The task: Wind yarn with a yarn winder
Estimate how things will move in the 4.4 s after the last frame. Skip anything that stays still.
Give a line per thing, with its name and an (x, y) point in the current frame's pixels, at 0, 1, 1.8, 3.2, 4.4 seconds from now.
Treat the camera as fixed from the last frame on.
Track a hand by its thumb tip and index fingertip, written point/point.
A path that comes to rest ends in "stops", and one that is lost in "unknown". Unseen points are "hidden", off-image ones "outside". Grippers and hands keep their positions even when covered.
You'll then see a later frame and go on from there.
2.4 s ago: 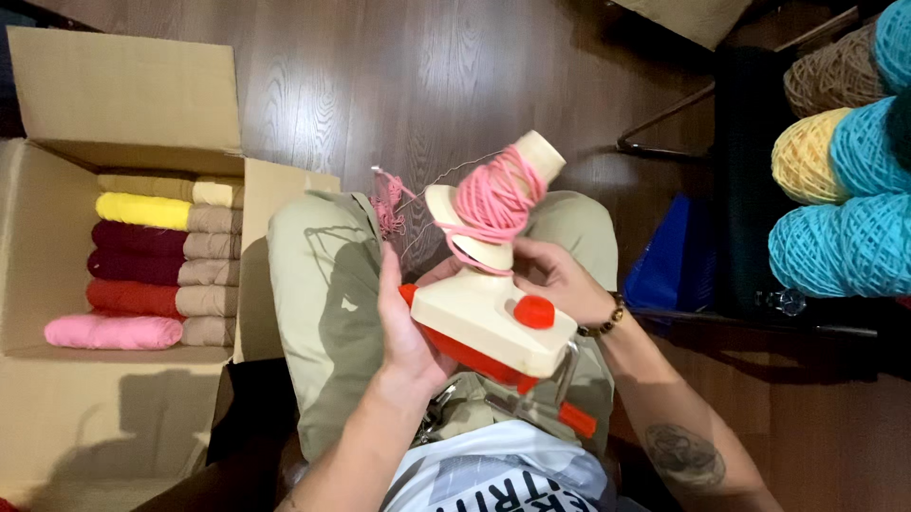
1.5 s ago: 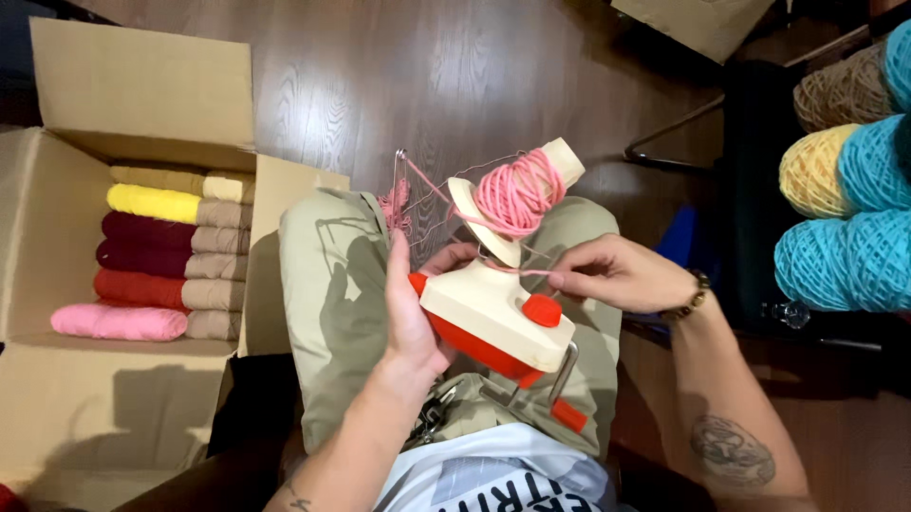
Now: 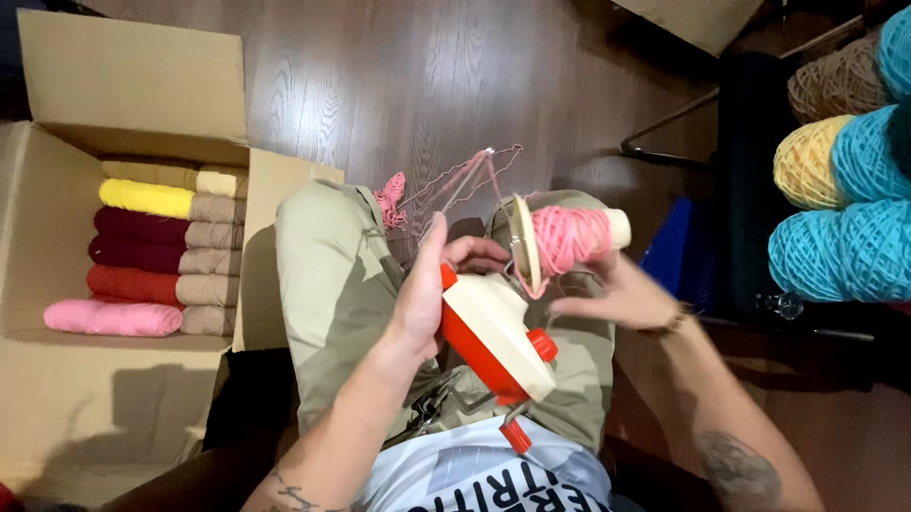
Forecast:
cream and red yarn winder: (504, 310) (468, 323) (378, 372) (356, 378) (360, 376)
loose pink yarn: (537, 289) (643, 274) (459, 227) (528, 178) (491, 207)
left hand: (436, 214)/(502, 257) (431, 225)/(476, 267) (379, 245)/(425, 313) (378, 259)/(388, 343) (386, 260)/(406, 349)
right hand: (554, 302)/(549, 257) (726, 287)/(699, 294) (447, 222)/(424, 229) (580, 95)/(602, 112) (528, 90)/(526, 80)

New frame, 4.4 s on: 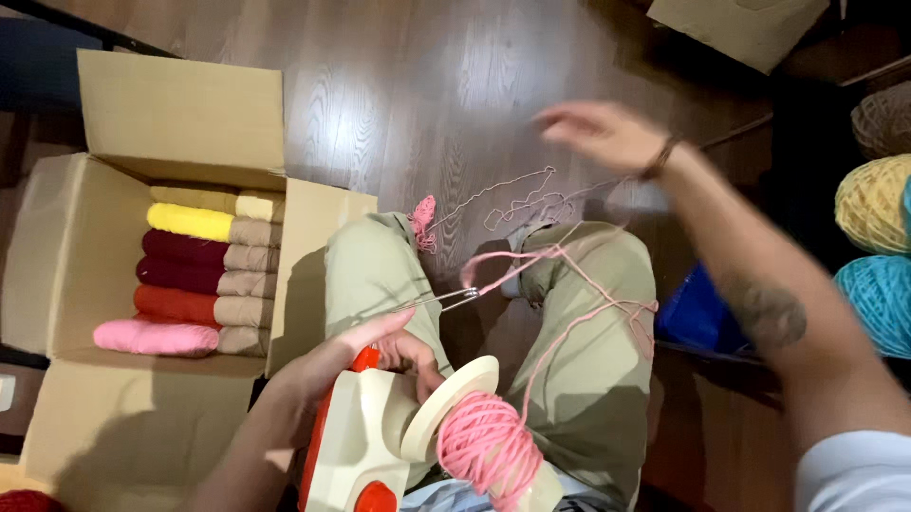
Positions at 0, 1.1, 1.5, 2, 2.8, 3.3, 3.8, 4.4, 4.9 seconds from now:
cream and red yarn winder: (387, 430) (405, 414) (401, 392) (404, 349) (416, 345) (424, 343) (418, 353) (411, 377) (417, 369)
loose pink yarn: (524, 257) (494, 250) (537, 215) (553, 178) (566, 181) (538, 224) (560, 216) (585, 194) (540, 221)
left hand: (416, 309)/(434, 401) (423, 296)/(444, 377) (421, 272)/(450, 346) (438, 242)/(455, 310) (455, 246)/(466, 314) (454, 238)/(473, 303) (456, 253)/(474, 319) (451, 268)/(460, 338) (449, 260)/(469, 328)
right hand: (564, 124)/(562, 112) (510, 252)/(497, 258) (616, 151)/(598, 127) (610, 150)/(604, 147) (607, 131)/(601, 131) (545, 213)/(538, 227) (638, 108)/(639, 91) (661, 100)/(664, 101) (553, 215)/(540, 226)

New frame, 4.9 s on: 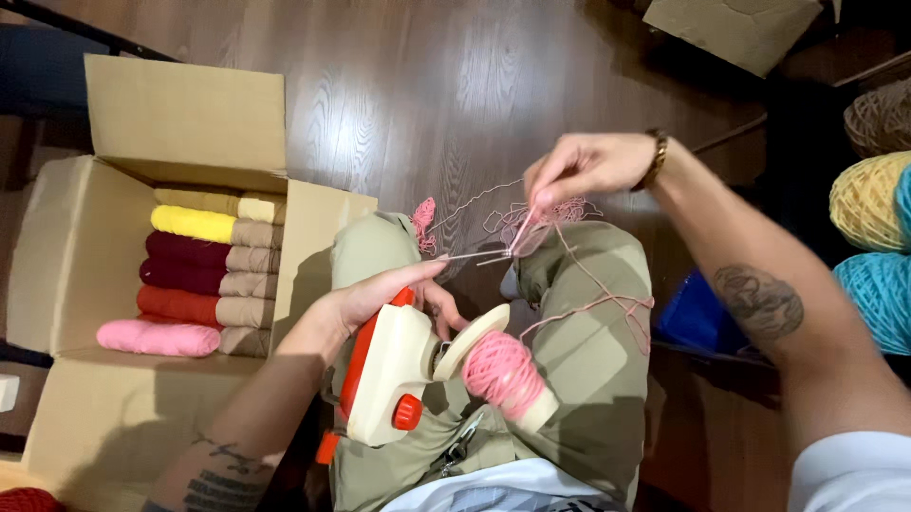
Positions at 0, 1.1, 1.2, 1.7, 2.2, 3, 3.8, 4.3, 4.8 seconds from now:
cream and red yarn winder: (410, 367) (400, 394) (397, 392) (400, 398) (400, 403) (409, 406) (487, 371) (509, 373) (507, 367)
loose pink yarn: (528, 220) (572, 205) (536, 229) (509, 234) (501, 230) (514, 284) (501, 233) (542, 253) (533, 248)
left hand: (442, 260)/(462, 327) (437, 285)/(448, 357) (438, 284)/(447, 355) (434, 290)/(444, 359) (435, 296)/(444, 367) (444, 293)/(459, 366) (450, 281)/(504, 322) (507, 297)/(519, 290) (522, 276)/(537, 240)
right hand: (542, 215)/(530, 226) (651, 117)/(654, 120) (601, 139)/(586, 105) (535, 201)/(525, 216) (622, 41)/(628, 51) (524, 282)/(510, 286) (513, 184)/(509, 185) (545, 146)/(530, 154) (560, 158)/(552, 177)

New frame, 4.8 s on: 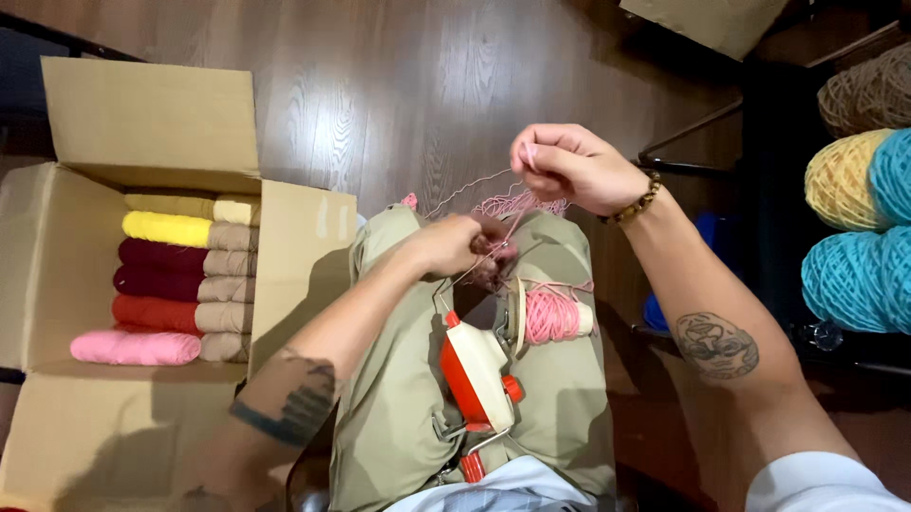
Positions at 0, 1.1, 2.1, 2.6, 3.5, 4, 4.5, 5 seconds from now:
loose pink yarn: (505, 239) (468, 168) (485, 204) (474, 194) (484, 213) (511, 205) (486, 181) (505, 198)
left hand: (496, 267)/(511, 230) (459, 151)/(476, 155) (477, 195)/(485, 208) (434, 152)/(441, 158) (467, 224)/(494, 175) (499, 220)/(513, 202) (477, 81)/(495, 88) (511, 211)/(507, 229)
right hand: (526, 147)/(519, 166) (484, 241)/(485, 238) (491, 202)/(490, 208) (509, 200)/(503, 204) (488, 200)/(485, 211) (528, 113)/(533, 100) (481, 188)/(488, 179) (531, 62)/(510, 92)

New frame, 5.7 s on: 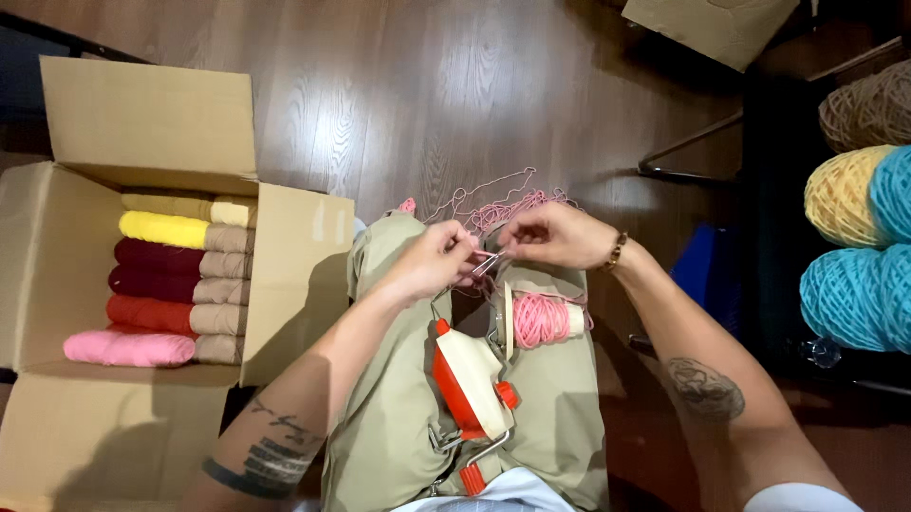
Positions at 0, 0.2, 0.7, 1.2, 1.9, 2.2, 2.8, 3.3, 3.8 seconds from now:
loose pink yarn: (480, 252) (476, 257) (475, 260) (468, 259) (462, 256) (470, 259) (467, 259) (474, 232) (491, 247)
left hand: (478, 240)/(479, 247) (476, 238)/(479, 248) (465, 241)/(470, 254) (454, 239)/(463, 252) (442, 237)/(447, 249) (445, 234)/(450, 248) (440, 233)/(449, 243) (403, 99)/(414, 114) (475, 165)/(486, 176)
right hand: (508, 258)/(492, 243) (508, 267)/(508, 260) (499, 273)/(495, 271) (480, 280)/(476, 278) (483, 304)/(474, 307) (495, 274)/(488, 280) (484, 311)/(480, 320) (471, 233)/(465, 245) (496, 93)/(497, 133)

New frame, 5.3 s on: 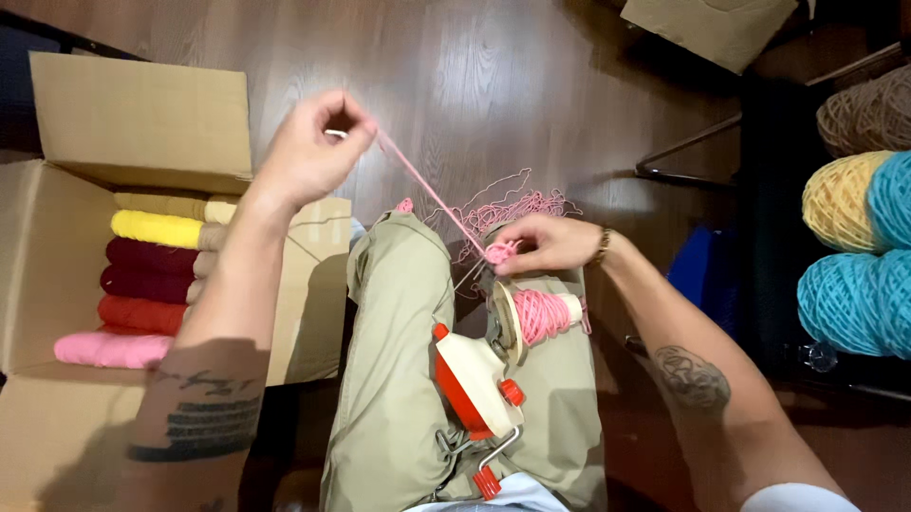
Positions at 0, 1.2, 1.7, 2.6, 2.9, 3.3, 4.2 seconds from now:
loose pink yarn: (500, 252) (508, 214) (519, 213) (531, 215) (535, 219) (568, 238) (504, 240)
left hand: (371, 122)/(369, 129) (500, 215)/(491, 220) (492, 225)/(494, 213) (501, 219)/(505, 220) (501, 232)/(506, 233) (484, 258)/(503, 256) (394, 215)/(389, 203)
right hand: (499, 275)/(506, 279) (524, 201)/(522, 217) (503, 238)/(510, 174) (522, 197)/(532, 233) (540, 213)/(522, 204) (567, 217)/(564, 224) (515, 255)/(508, 246)

